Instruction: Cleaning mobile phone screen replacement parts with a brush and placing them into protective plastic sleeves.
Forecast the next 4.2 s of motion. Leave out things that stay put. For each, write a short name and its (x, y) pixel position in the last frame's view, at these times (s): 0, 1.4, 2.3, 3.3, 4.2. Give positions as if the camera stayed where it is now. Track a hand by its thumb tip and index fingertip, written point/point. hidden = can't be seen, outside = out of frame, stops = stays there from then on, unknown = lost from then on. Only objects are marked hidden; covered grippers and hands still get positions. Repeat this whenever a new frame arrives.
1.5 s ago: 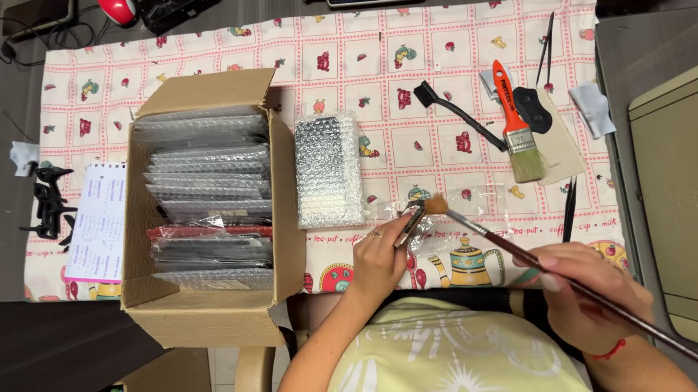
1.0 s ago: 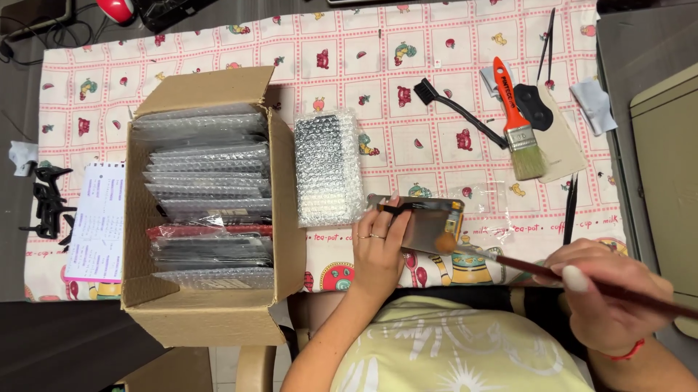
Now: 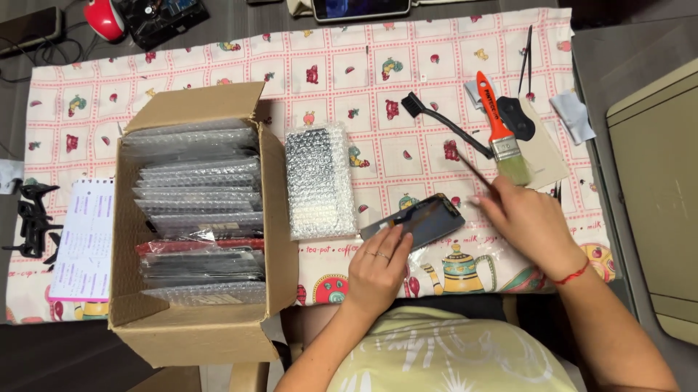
long thin paintbrush with dark red handle: (496, 193) (482, 211) stops
black toothbrush-style brush: (448, 123) (483, 211) (479, 220) (455, 222) (467, 228)
left hand: (402, 244)/(409, 237) (422, 285)/(406, 240) (389, 271)/(405, 245) (391, 271)/(400, 246) (392, 271)/(401, 250)
right hand: (476, 201)/(500, 198) (506, 237)/(489, 205) (510, 254)/(490, 226) (477, 257)/(458, 230) (492, 268)/(479, 239)

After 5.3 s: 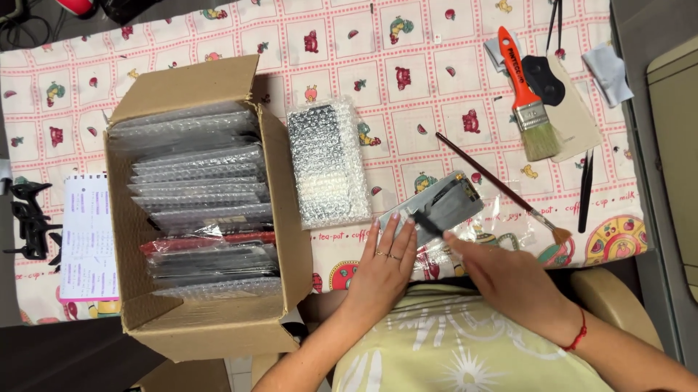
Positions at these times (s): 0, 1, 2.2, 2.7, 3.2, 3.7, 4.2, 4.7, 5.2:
black toothbrush-style brush: (440, 232) (532, 195) (475, 218) (496, 185) (477, 181) (484, 189) (524, 170) (544, 161) (478, 192)
left hand: (408, 257)/(416, 230) (405, 259)/(424, 230) (404, 257)/(425, 230) (407, 254)/(426, 229) (407, 253)/(425, 231) (406, 253)/(426, 231) (406, 253)/(425, 231) (404, 259)/(427, 232) (396, 268)/(399, 255)
right hand: (468, 263)/(447, 238) (517, 224)/(542, 207) (485, 230)/(466, 218) (523, 222)/(504, 193) (506, 210)/(482, 183) (518, 218)/(491, 192) (553, 200)/(532, 172) (566, 199)/(551, 161) (502, 231)/(485, 197)

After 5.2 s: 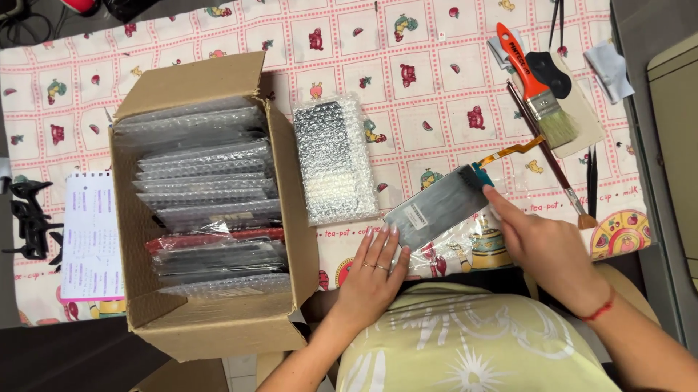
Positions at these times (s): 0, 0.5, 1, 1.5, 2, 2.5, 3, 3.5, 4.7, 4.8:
black toothbrush-style brush: (483, 187) (450, 243) (431, 254) (496, 163) (455, 128) stops
left hand: (403, 263)/(407, 250) (408, 264)/(405, 251) (417, 270)/(403, 256) (401, 262)/(400, 258) (414, 265)/(402, 258) (405, 260)/(401, 257) stops
right hand: (508, 225)/(491, 192) (485, 275)/(459, 242) (468, 283)/(439, 254) (507, 186)/(498, 164) (478, 144)/(464, 125) (535, 117)/(539, 100) (479, 99)/(490, 103) (608, 344)/(604, 353) (475, 121)/(503, 106) (471, 111)/(495, 102)

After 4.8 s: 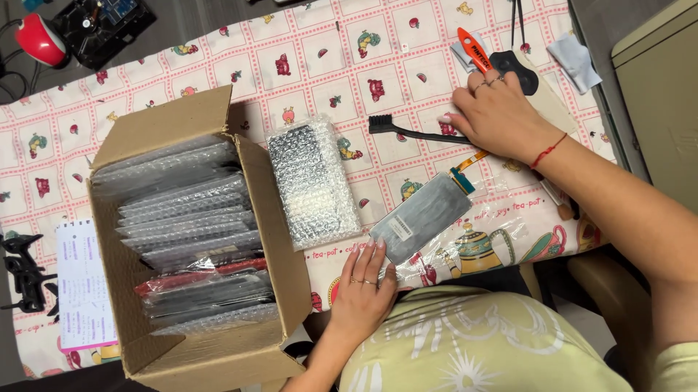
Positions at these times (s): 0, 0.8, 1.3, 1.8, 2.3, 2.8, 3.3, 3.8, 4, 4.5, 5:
long thin paintbrush with dark red handle: (552, 191) (552, 191) (552, 191) (604, 150) (519, 202) (478, 226) (530, 201) (572, 153) (566, 165) (567, 174) (473, 203)
left hand: (396, 274)/(390, 271) (397, 274)/(391, 269) (396, 275)/(391, 268) (395, 275)/(398, 257) stops
right hand: (445, 117)/(468, 104) (562, 352)/(584, 354) (535, 194)/(556, 190) (560, 151)/(539, 158) (457, 184)/(458, 185) (432, 221)/(430, 221) (485, 191)/(487, 191) (507, 171)/(508, 178) (484, 179)/(484, 182) (488, 170)/(488, 172) (476, 185)/(463, 174)

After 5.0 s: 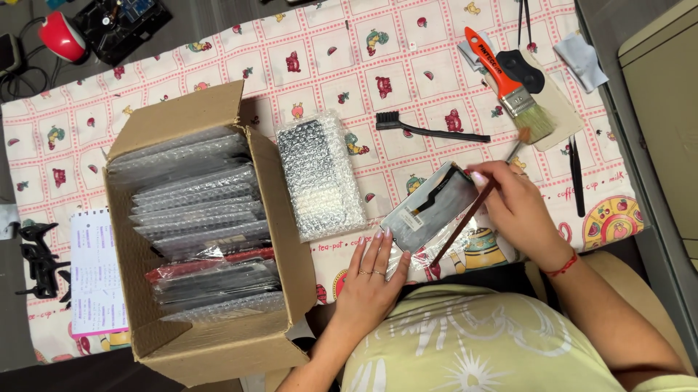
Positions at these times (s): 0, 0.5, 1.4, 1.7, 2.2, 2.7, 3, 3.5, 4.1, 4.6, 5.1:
phone screen panel with flex cable: (431, 208) (434, 211) (437, 207) (427, 195) (428, 195) (431, 192) (430, 193) (431, 193) (431, 195) (428, 190) (436, 205)
long thin paintbrush with dark red handle: (480, 199) (506, 194) (504, 191) (522, 160) (588, 192) (569, 213) (577, 211) (556, 259) (592, 176) (575, 246) (608, 218)
left hand: (395, 270)/(407, 252) (401, 269)/(407, 255) (401, 246)/(402, 229) (407, 239)/(407, 233) (406, 239)/(407, 234) (407, 238)/(408, 234) (408, 239)/(409, 234) (406, 239)/(408, 233) (407, 240)/(409, 235) (404, 230)/(406, 222) (467, 229)/(465, 225)
right hand: (482, 181)/(470, 170) (479, 189)/(488, 182) (478, 193)/(486, 177) (525, 152)/(499, 133) (494, 165)/(486, 172) (471, 204)/(458, 207) (485, 184)/(474, 184) (458, 238)/(450, 240) (502, 148)/(491, 147) (470, 223)/(457, 218) (559, 211)/(529, 207)

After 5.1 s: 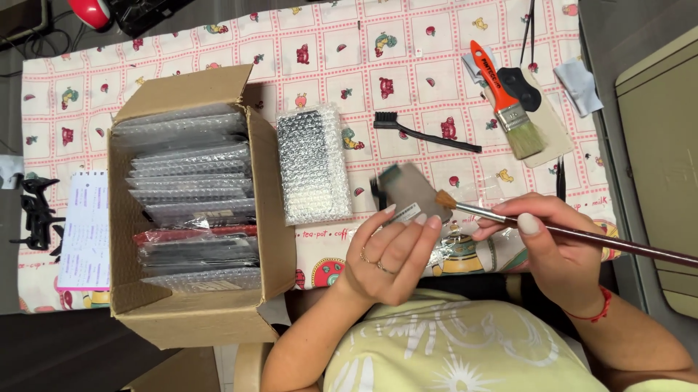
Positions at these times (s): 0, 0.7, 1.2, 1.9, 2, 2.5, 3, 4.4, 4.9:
phone screen panel with flex cable: (411, 199) (427, 198) (424, 193) (426, 194) (425, 194) (425, 194) (426, 190) (433, 185) (432, 182)
long thin paintbrush with dark red handle: (573, 233) (583, 207) (570, 244) (568, 238) (576, 226) (577, 228) (571, 238) (588, 186) (587, 189)
left hand: (438, 225)/(434, 220) (419, 206)/(428, 192) (393, 213)/(416, 189) (391, 212)/(414, 190) (391, 213)/(414, 191) (390, 213)/(415, 189) (393, 209)/(412, 188) (405, 199)/(414, 194) (406, 199)/(413, 193)
right hand: (525, 218)/(501, 213) (533, 183)/(511, 183) (507, 225)/(489, 215) (514, 219)/(498, 209) (525, 201)/(514, 193) (525, 201)/(513, 191) (510, 210)/(500, 198) (545, 163)/(530, 163) (538, 167)/(525, 168)

